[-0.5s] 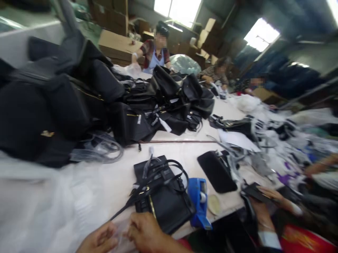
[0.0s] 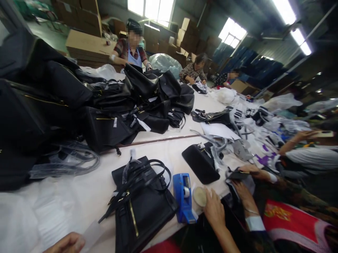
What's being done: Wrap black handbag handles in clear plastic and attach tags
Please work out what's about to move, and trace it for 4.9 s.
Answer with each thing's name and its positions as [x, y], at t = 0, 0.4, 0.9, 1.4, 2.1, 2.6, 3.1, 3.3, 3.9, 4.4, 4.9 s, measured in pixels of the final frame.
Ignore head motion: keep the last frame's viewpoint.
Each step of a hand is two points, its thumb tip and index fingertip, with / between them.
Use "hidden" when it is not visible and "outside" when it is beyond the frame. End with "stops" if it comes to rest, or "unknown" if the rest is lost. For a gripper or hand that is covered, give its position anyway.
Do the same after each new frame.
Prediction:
black handbag with gold zipper: [144, 204] [144, 204] [144, 204] [137, 200] [122, 197] [122, 193] [121, 190] [118, 190] [112, 191] [103, 197] [103, 197]
short clear plastic sleeve: [93, 241] [97, 230] outside outside [76, 231] [89, 222] [99, 196] [106, 187] [96, 185] stops
short clear plastic sleeve: hidden hidden hidden hidden hidden hidden hidden hidden [51, 227] [49, 238] [48, 231]

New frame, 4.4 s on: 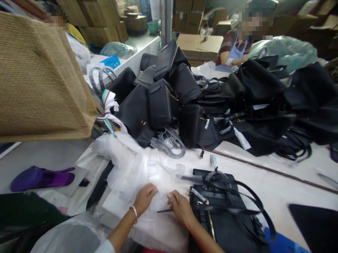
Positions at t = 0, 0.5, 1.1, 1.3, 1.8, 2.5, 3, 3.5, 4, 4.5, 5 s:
black handbag with gold zipper: [224, 214] [224, 214] [224, 214] [224, 214] [224, 214] [225, 220] [221, 210] [225, 213] [226, 212] [243, 218] [255, 223]
short clear plastic sleeve: [160, 199] [162, 195] [167, 196] [169, 197] [174, 207] [160, 200] [159, 202] [165, 201] [175, 203] [205, 208] [204, 207]
left hand: [158, 189]/[156, 196] [162, 191]/[159, 196] [167, 195]/[168, 187] [167, 198]/[170, 186] [176, 200]/[176, 202] [163, 198]/[161, 198] [162, 193]/[160, 197] [169, 199]/[168, 203] [175, 200]/[180, 203] [199, 207]/[211, 204] [197, 205]/[205, 199]
right hand: [170, 194]/[170, 202] [164, 194]/[167, 194] [169, 195]/[171, 196] [172, 195]/[174, 200] [179, 203]/[180, 210] [173, 206]/[175, 204] [194, 203]/[191, 205] [190, 206]/[187, 207] [195, 211]/[192, 211] [206, 217]/[203, 209] [210, 215]/[211, 219]

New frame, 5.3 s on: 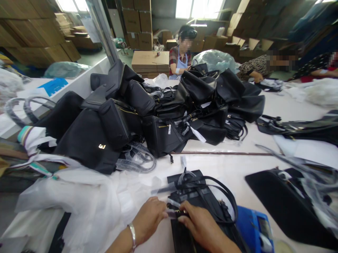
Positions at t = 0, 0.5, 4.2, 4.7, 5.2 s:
black handbag with gold zipper: [198, 213] [191, 204] outside outside outside
short clear plastic sleeve: [172, 213] [172, 196] hidden hidden hidden
left hand: [167, 214]/[166, 218] [168, 195]/[169, 200] unknown
right hand: [183, 219]/[180, 215] [178, 196]/[176, 193] outside outside outside

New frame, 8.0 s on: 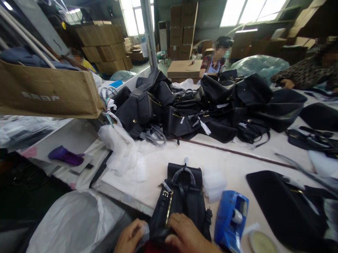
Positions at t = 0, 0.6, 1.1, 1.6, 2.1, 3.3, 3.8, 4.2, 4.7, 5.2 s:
black handbag with gold zipper: [181, 204] [188, 188] [185, 198] [183, 193] [185, 189] [185, 191] [185, 189] [185, 190] [185, 191] [186, 188]
long clear plastic sleeve: [145, 232] [152, 214] [158, 201] [163, 195] [166, 184] [163, 194] [166, 194] [166, 192] [172, 193] [170, 192]
right hand: [168, 241]/[169, 231] [168, 226]/[171, 225] [167, 201]/[171, 201] [172, 196]/[170, 197] [173, 190]/[170, 177] [172, 191]/[172, 192] [183, 184]/[181, 180] [181, 187]/[178, 186] [178, 187]/[177, 188] [179, 189]/[178, 195]

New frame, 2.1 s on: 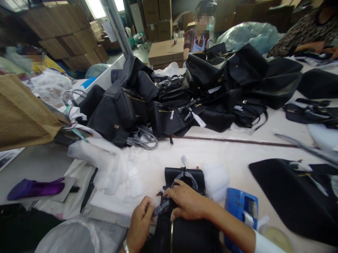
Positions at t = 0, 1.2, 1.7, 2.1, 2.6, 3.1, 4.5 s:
black handbag with gold zipper: [185, 213] [186, 208] stops
long clear plastic sleeve: [161, 209] [159, 219] [164, 216] [164, 213] [171, 211] [168, 214] [165, 216]
left hand: [156, 203]/[154, 213] [164, 225]/[166, 213] [165, 221]/[166, 209] [167, 218]/[168, 206] [172, 215]/[173, 199] [176, 204]/[174, 191] [164, 216]/[164, 224]
right hand: [170, 218]/[164, 198] [169, 214]/[170, 213] [183, 198]/[179, 193] [181, 202]/[177, 201] [177, 203]/[176, 204] [178, 210]/[178, 215] [170, 203]/[171, 206]

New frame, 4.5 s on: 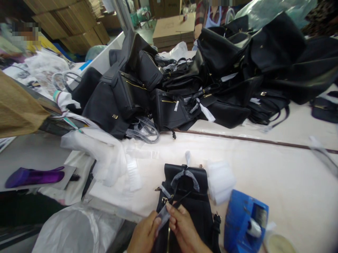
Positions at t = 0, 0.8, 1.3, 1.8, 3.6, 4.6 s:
long clear plastic sleeve: [163, 218] [159, 215] [141, 238] [149, 231] [163, 208] [169, 198]
right hand: [169, 205]/[170, 207] [165, 208]/[167, 208] [166, 209]/[169, 210] [165, 215]/[168, 212] [181, 197]/[174, 196] [174, 189]/[171, 192]

